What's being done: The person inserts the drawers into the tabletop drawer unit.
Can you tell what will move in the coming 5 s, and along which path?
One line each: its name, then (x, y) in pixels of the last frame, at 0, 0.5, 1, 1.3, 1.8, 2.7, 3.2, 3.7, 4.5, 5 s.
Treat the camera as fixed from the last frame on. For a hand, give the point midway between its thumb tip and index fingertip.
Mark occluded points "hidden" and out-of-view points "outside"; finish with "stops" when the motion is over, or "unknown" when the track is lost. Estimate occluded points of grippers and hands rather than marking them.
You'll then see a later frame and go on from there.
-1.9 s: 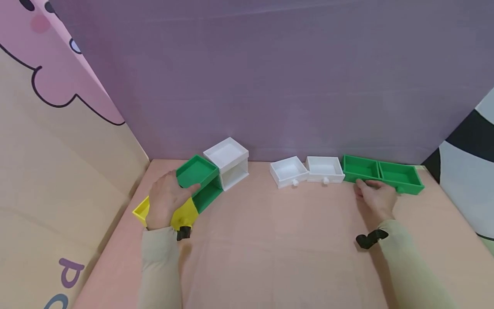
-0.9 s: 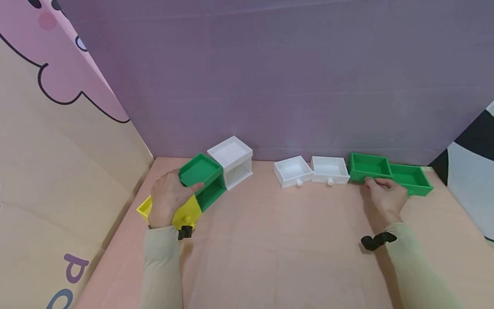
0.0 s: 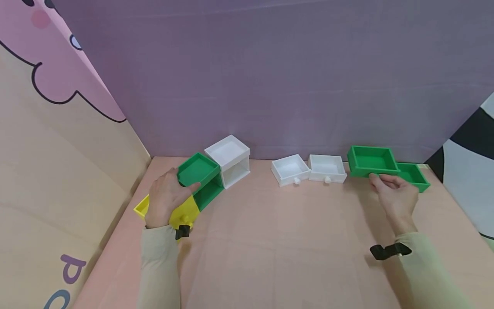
green plastic drawer: (373, 161) (351, 165) (323, 175) (310, 180) (288, 191) (248, 200) (236, 201) (221, 203) (217, 200) (218, 200)
right hand: (378, 175) (359, 180) (336, 189) (324, 195) (304, 204) (267, 211) (255, 211) (243, 211) (239, 207) (239, 205)

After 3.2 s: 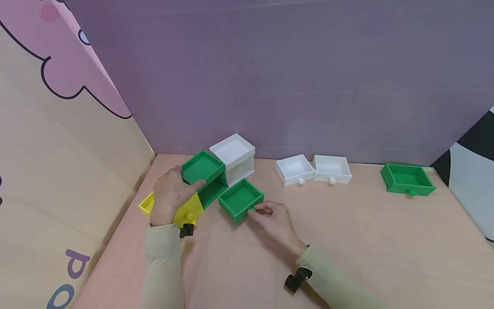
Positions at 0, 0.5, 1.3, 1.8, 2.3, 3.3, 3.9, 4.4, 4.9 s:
green plastic drawer: (241, 200) (226, 201) (222, 199) (223, 199) (223, 199) (220, 198) (220, 198) (219, 197) (216, 194)
right hand: (259, 210) (247, 210) (243, 206) (243, 204) (243, 206) (240, 206) (242, 207) (240, 205) (236, 201)

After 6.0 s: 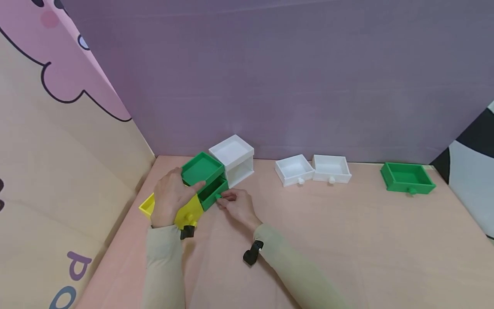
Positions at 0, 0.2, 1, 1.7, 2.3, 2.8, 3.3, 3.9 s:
right hand: (229, 197) (228, 196) (236, 196) (266, 191) (314, 187) (349, 185) (382, 182) (414, 185)

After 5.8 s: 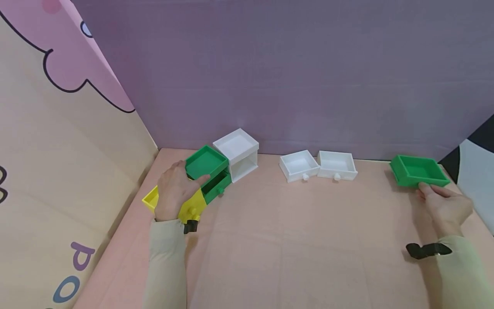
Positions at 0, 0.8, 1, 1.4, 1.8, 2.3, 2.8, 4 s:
green plastic drawer: (419, 171) (395, 170) (385, 171) (369, 173) (353, 176) (335, 181) (316, 185) (270, 197)
right hand: (423, 180) (405, 183) (396, 182) (386, 186) (370, 188) (352, 192) (335, 194) (293, 200)

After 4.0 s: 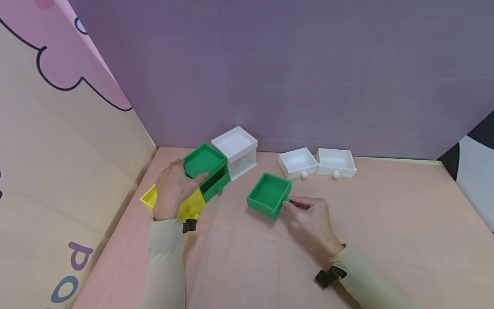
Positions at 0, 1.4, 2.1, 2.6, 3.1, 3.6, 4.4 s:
green plastic drawer: (269, 195) (232, 189) (224, 189) stops
right hand: (292, 199) (254, 192) (244, 193) stops

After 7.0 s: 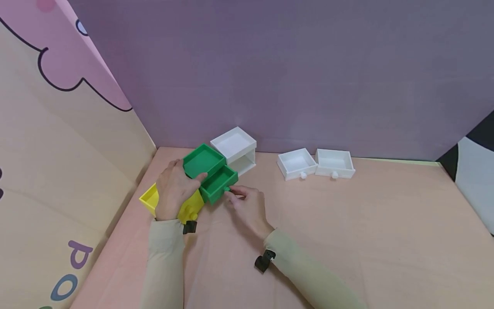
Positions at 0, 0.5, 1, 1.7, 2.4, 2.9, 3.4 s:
right hand: (237, 189) (235, 186) (232, 185) (229, 183) (226, 180) (239, 181) unknown

